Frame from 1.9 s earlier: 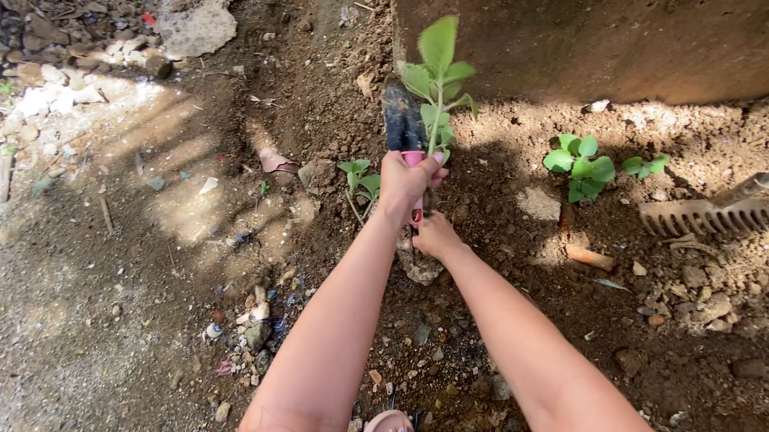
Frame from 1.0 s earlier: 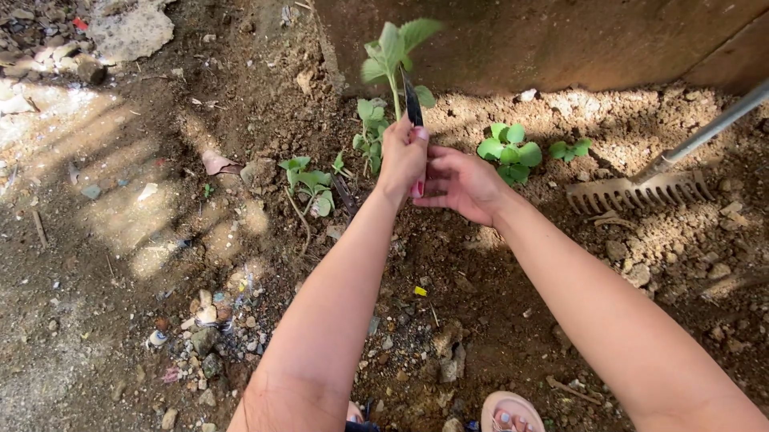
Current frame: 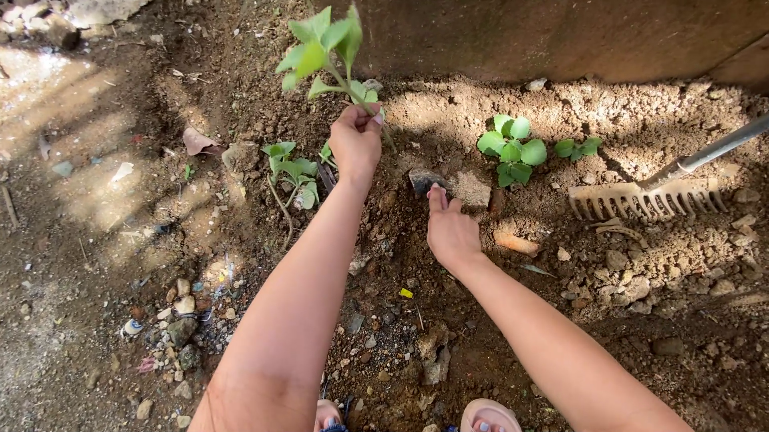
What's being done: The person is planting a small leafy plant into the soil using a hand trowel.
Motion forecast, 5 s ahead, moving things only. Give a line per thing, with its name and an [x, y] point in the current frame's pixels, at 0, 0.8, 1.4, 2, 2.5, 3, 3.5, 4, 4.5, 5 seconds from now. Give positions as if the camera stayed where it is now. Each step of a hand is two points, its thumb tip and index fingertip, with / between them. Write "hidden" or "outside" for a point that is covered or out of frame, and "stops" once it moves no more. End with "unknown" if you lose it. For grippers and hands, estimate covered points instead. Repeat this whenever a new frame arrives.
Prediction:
leafy green plant cutting: [329, 62] [314, 110] [305, 131] [311, 127] [308, 120] [307, 127] [317, 129] [302, 126] [309, 126] [297, 125]
hand trowel with pink handle: [430, 187] [438, 171] [449, 169] [431, 172] [416, 175] [456, 176] [433, 183] [453, 159] [440, 153] [431, 151]
left hand: [379, 119]/[379, 111] [377, 120]/[375, 115] [367, 124]/[364, 119] [368, 116]/[366, 110] [367, 111]/[363, 105] [365, 124]/[364, 117] [377, 125]/[374, 117] [362, 119]/[359, 111] [372, 118]/[370, 112] [361, 117]/[359, 110]
right hand: [445, 214]/[440, 185] [442, 193]/[442, 169] [456, 183]/[455, 164] [431, 157]/[435, 159] [412, 195]/[420, 174] [464, 193]/[462, 172] [441, 213]/[441, 179] [456, 164]/[465, 157] [448, 166]/[445, 151] [456, 158]/[441, 157]

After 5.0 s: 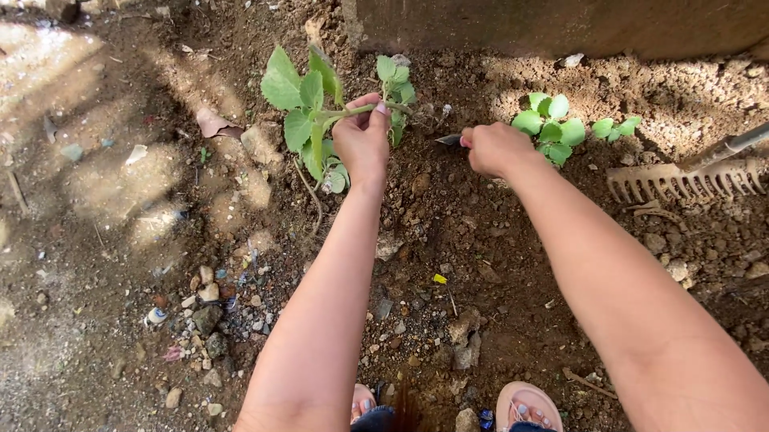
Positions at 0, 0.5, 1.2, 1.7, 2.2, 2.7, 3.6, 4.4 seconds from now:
leafy green plant cutting: [312, 114] [319, 112] [329, 111] [333, 109] [341, 92] [337, 101] [339, 119] [336, 124]
hand trowel with pink handle: [455, 140] [487, 115] [484, 126] [468, 142] [452, 150] [452, 167] [452, 157] [481, 127]
left hand: [381, 104]/[380, 96] [388, 106]/[386, 98] [398, 109]/[394, 101] [394, 112]/[392, 104] [403, 99]/[401, 92] [398, 108]/[399, 102] [395, 127]/[393, 119] [395, 126]/[391, 117]
right hand: [483, 149]/[465, 146] [495, 139]/[494, 117] [487, 137]/[497, 122] [481, 162]/[485, 137] [452, 165]/[451, 142] [451, 195]/[457, 168] [467, 177]/[458, 161] [483, 140]/[487, 127]

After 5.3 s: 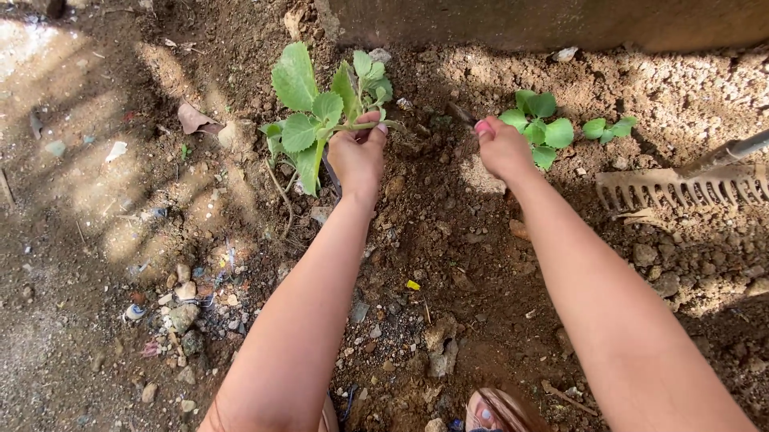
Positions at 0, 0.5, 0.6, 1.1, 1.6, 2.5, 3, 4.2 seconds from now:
leafy green plant cutting: [320, 118] [319, 119] [323, 117] [312, 119] [294, 122] [317, 109] [322, 116] [346, 107]
hand trowel with pink handle: [473, 122] [475, 139] [471, 144] [458, 160] [427, 124] [430, 153] [427, 159] [453, 170]
left hand: [381, 127]/[377, 118] [380, 124]/[376, 115] [384, 125]/[380, 115] [373, 123]/[369, 114] [358, 127]/[355, 119] [373, 119]/[369, 111] [375, 122]/[373, 116] [397, 116]/[393, 111]
right hand: [479, 128]/[485, 121] [488, 152]/[491, 156] [481, 157]/[490, 158] [479, 179]/[477, 152] [435, 137]/[435, 121] [442, 172]/[439, 158] [431, 181]/[434, 161] [458, 189]/[455, 168]

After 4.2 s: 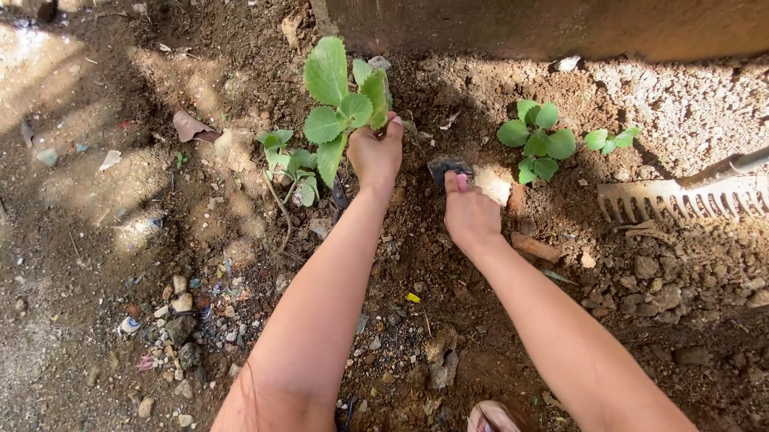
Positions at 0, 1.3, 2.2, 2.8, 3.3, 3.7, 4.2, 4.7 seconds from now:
leafy green plant cutting: [344, 112] [341, 113] [325, 112] [341, 112] [332, 110] [336, 110] [337, 124] [337, 126]
hand trowel with pink handle: [453, 174] [445, 156] [441, 150] [459, 135] [431, 133] [436, 138] [435, 146] [440, 160]
left hand: [396, 120]/[392, 115] [375, 110]/[373, 111] [370, 110]/[355, 108] [359, 116]/[361, 112] [383, 123]/[362, 113] [348, 117]/[351, 114] [362, 127]/[360, 128] [357, 132]/[357, 129]
right hand: [458, 193]/[454, 172] [459, 181]/[461, 158] [451, 181]/[451, 155] [472, 152]/[467, 141] [463, 131]/[440, 120] [468, 153]/[445, 138] [462, 157]/[442, 140] [444, 180]/[440, 162]

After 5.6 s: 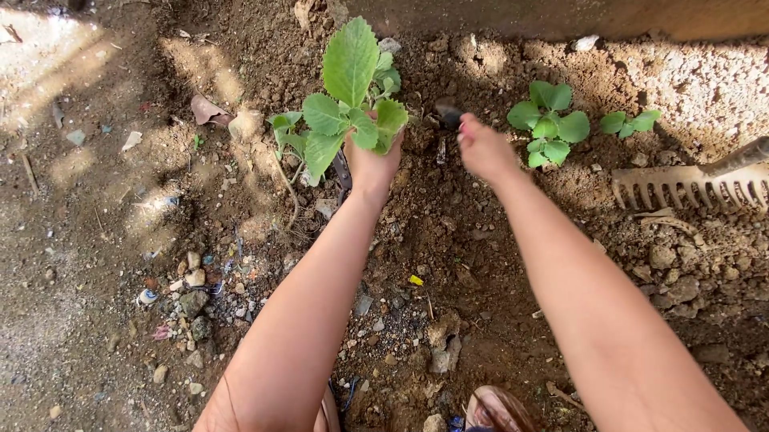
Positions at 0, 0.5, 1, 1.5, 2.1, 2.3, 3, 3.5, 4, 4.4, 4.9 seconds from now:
leafy green plant cutting: [350, 110] [333, 107] [352, 112] [375, 96] [367, 104] [370, 101] [363, 102] [361, 95] [397, 112] [394, 111] [365, 100]
hand trowel with pink handle: [454, 119] [458, 109] [445, 145] [477, 118] [459, 153] [458, 142] [462, 141] [452, 155] [473, 133] [480, 134] [457, 162]
left hand: [398, 130]/[381, 119] [380, 124]/[372, 129] [376, 120]/[380, 115] [397, 129]/[385, 112] [389, 127]/[382, 128] [396, 123]/[387, 127] [389, 125]/[379, 119] [379, 113]/[378, 122] [418, 124]/[406, 123] [407, 127]/[395, 125] [389, 108]/[386, 120]
right hand: [463, 139]/[462, 116] [468, 119]/[464, 105] [461, 165]/[450, 143] [496, 129]/[485, 115] [472, 173]/[457, 153] [468, 158]/[460, 144] [477, 142]/[465, 134] [452, 171]/[450, 167] [482, 138]/[484, 131] [491, 142]/[488, 128] [465, 178]/[458, 164]

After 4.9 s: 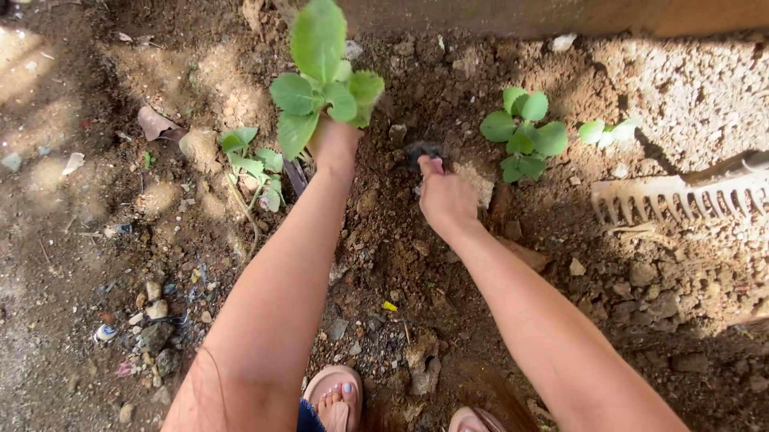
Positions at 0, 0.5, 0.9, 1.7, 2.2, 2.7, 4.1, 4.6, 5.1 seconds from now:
leafy green plant cutting: [322, 91] [344, 102] [331, 100] [324, 107] [326, 104] [309, 103] [323, 108] [308, 112] [318, 115]
hand trowel with pink handle: [425, 155] [432, 128] [501, 100] [432, 125] [441, 109] [421, 131] [432, 138] [406, 118] [421, 132]
left hand: [349, 99]/[348, 112] [367, 123]/[350, 126] [355, 106]/[345, 112] [346, 109]/[349, 104] [349, 105]/[347, 100] [331, 101]/[332, 94] [352, 118]/[347, 107] [337, 120]/[339, 112] [343, 118]/[348, 110]
right hand: [434, 173]/[428, 157] [438, 137]/[437, 124] [507, 112]/[508, 98] [441, 132]/[442, 119] [454, 127]/[448, 107] [435, 146]/[424, 130] [471, 142]/[438, 131] [437, 132]/[406, 113] [452, 126]/[426, 119]

